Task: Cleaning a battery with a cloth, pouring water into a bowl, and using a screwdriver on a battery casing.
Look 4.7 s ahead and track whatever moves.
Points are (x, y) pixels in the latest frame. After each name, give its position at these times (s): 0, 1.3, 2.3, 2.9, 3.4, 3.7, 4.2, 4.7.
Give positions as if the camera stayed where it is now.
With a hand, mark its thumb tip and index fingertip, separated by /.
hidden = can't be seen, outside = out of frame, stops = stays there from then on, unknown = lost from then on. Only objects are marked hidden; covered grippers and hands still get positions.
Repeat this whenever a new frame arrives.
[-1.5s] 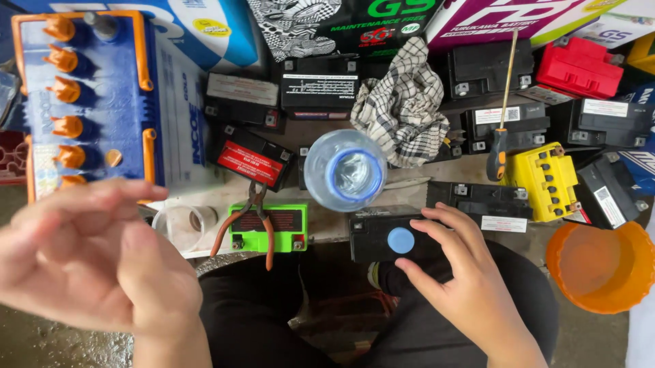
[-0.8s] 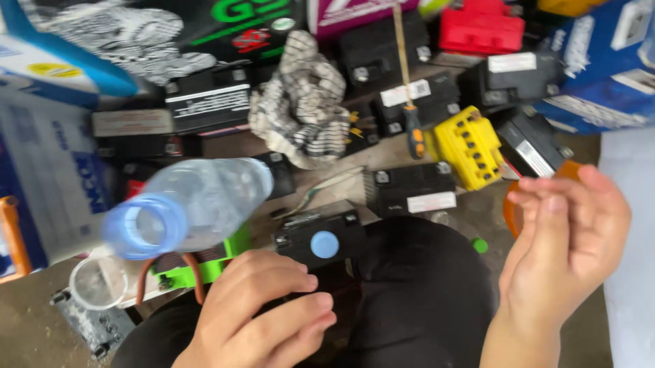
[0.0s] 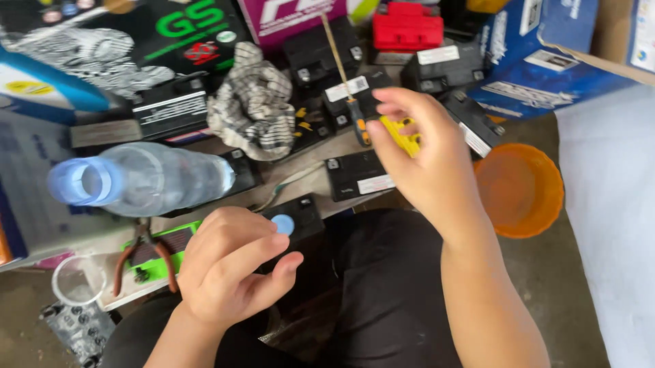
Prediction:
clear plastic water bottle: (148, 180) (178, 173) (170, 158) (172, 157) (168, 152) (171, 151) (175, 150) (186, 154)
checkered cloth: (252, 104) (281, 85) (293, 90) stops
left hand: (295, 258)/(281, 240) (216, 192)/(150, 133) (197, 183)/(125, 127) (188, 183)/(118, 130) (183, 181)/(103, 129) (182, 183)/(104, 129) (179, 185)/(104, 131) (181, 187)/(112, 134)
right hand: (374, 126)/(377, 95) (260, 123)/(248, 79) (272, 184)/(279, 175) (271, 178)/(277, 161) (278, 177)/(286, 180) (277, 182)/(289, 191) (273, 183)/(286, 185) (268, 186)/(286, 189)

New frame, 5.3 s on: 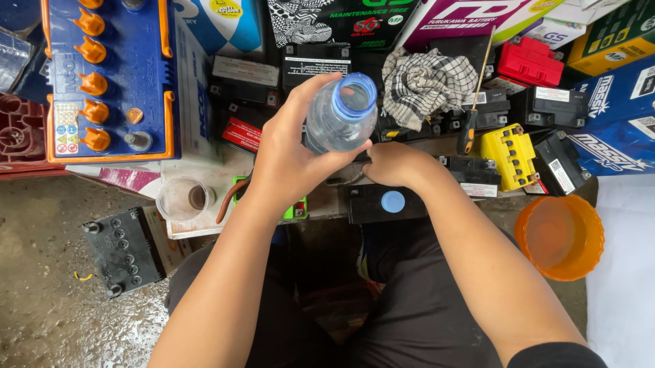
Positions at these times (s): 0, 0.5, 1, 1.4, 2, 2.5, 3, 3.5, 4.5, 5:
clear plastic water bottle: (340, 118) (338, 114) (334, 110) (333, 111) (295, 117) stops
orange plastic bowl: (560, 237) (560, 237) (560, 237) (560, 237) (560, 237) (560, 237) (570, 237) (553, 233) (563, 269) (551, 276)
left hand: (367, 146)/(338, 77) (368, 143)/(335, 77) (365, 139)/(330, 70) (366, 143)/(321, 62) (363, 280)/(292, 176) (620, 338)/(637, 329) (583, 234)/(578, 212) (526, 214)/(512, 192) (565, 258)/(558, 239) (567, 269)/(560, 247)
right hand: (365, 168)/(376, 176) (361, 169)/(374, 179) (364, 170)/(378, 178) (369, 165)/(380, 179) (459, 190)/(440, 168) (584, 308)/(602, 299) (558, 271)/(551, 284) (573, 274)/(568, 278) (546, 304)/(541, 302) (523, 305)/(520, 300)

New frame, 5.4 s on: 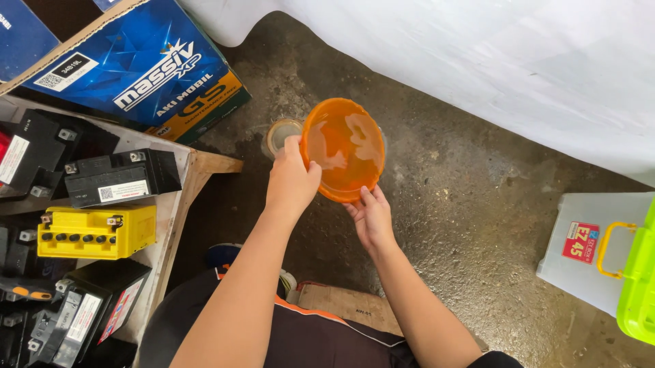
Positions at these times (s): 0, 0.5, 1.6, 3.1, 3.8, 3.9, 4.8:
clear plastic water bottle: outside outside outside outside outside outside (346, 167)
orange plastic bowl: (344, 150) (343, 149) (334, 125) (281, 138) stops
left hand: (313, 164)/(300, 141) (336, 164)/(320, 134) (330, 150)/(316, 116) outside outside outside (217, 231)/(212, 178)
right hand: (365, 186)/(366, 177) (358, 187)/(355, 179) (347, 169)/(341, 161) (134, 275)/(117, 253) outside outside (294, 208)/(313, 172)

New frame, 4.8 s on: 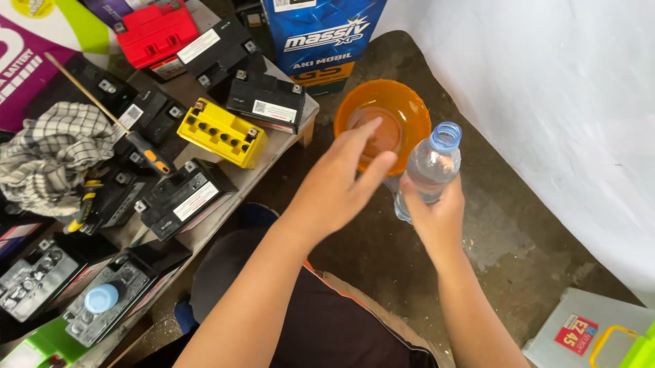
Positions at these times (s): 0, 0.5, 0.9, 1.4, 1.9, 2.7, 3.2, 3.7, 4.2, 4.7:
clear plastic water bottle: (430, 172) (422, 181) (416, 183) (414, 184) stops
left hand: (388, 158)/(378, 121) (352, 166)/(350, 151) (350, 177)/(345, 163) (351, 178)/(345, 165) (353, 179)/(346, 165) stops
right hand: (404, 179)/(428, 158) (398, 186)/(421, 176) (395, 190)/(416, 185) (395, 192)/(415, 187) (394, 191)/(417, 183) (391, 192)/(411, 186) (391, 191)/(411, 189) (390, 192)/(414, 185) stops

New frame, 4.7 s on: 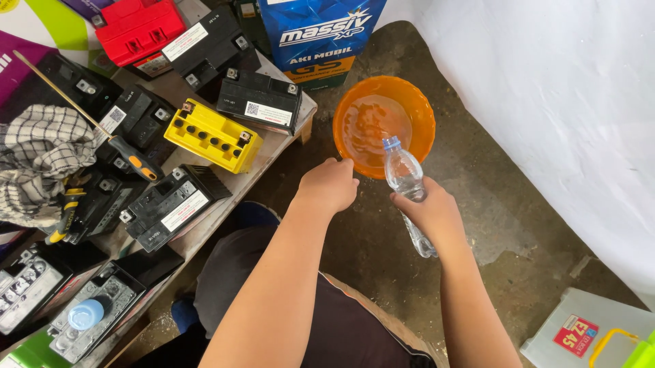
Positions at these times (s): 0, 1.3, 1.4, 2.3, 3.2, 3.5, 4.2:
clear plastic water bottle: (408, 190) (396, 178) (394, 176) (261, 163) outside outside outside
light blue bottle cap: (86, 314) (86, 314) (86, 314) (86, 314) (107, 298) outside outside
left hand: (354, 183)/(345, 165) (403, 190)/(382, 173) (407, 197)/(386, 155) (295, 205)/(228, 114) outside outside outside
right hand: (384, 198)/(411, 188) (376, 188)/(396, 174) (370, 179)/(392, 171) (317, 208)/(340, 139) (99, 316)/(78, 302) outside outside

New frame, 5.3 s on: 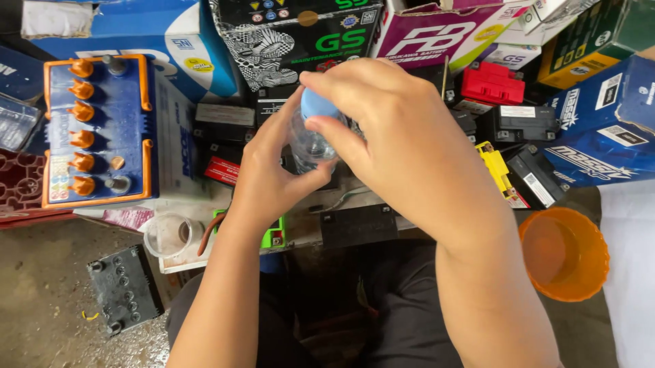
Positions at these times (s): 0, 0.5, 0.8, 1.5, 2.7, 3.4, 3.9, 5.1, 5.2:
clear plastic water bottle: (315, 138) (317, 142) (317, 136) (317, 133) (300, 127) (303, 126) (301, 126) (429, 216) (429, 216)
light blue bottle cap: (319, 104) (322, 109) (318, 100) (317, 95) (294, 97) (300, 95) (297, 95) hidden hidden
plastic syringe with tube: (353, 193) (353, 193) (353, 193) (353, 193) (353, 193) (336, 194) (332, 192) outside outside
left hand: (325, 160)/(304, 89) (326, 165)/(308, 91) (328, 160)/(307, 95) (331, 156)/(310, 100) (324, 154)/(274, 87) (321, 153)/(275, 89) (320, 151)/(275, 91) (576, 346)/(585, 323) (602, 341)/(612, 318)
right hand: (315, 123)/(303, 76) (317, 130)/(302, 88) (303, 118)/(295, 40) (295, 117)/(305, 41) (352, 184)/(353, 191) (352, 193)/(340, 194) (340, 190)/(343, 194) (563, 327)/(579, 325) (573, 335)/(595, 338)

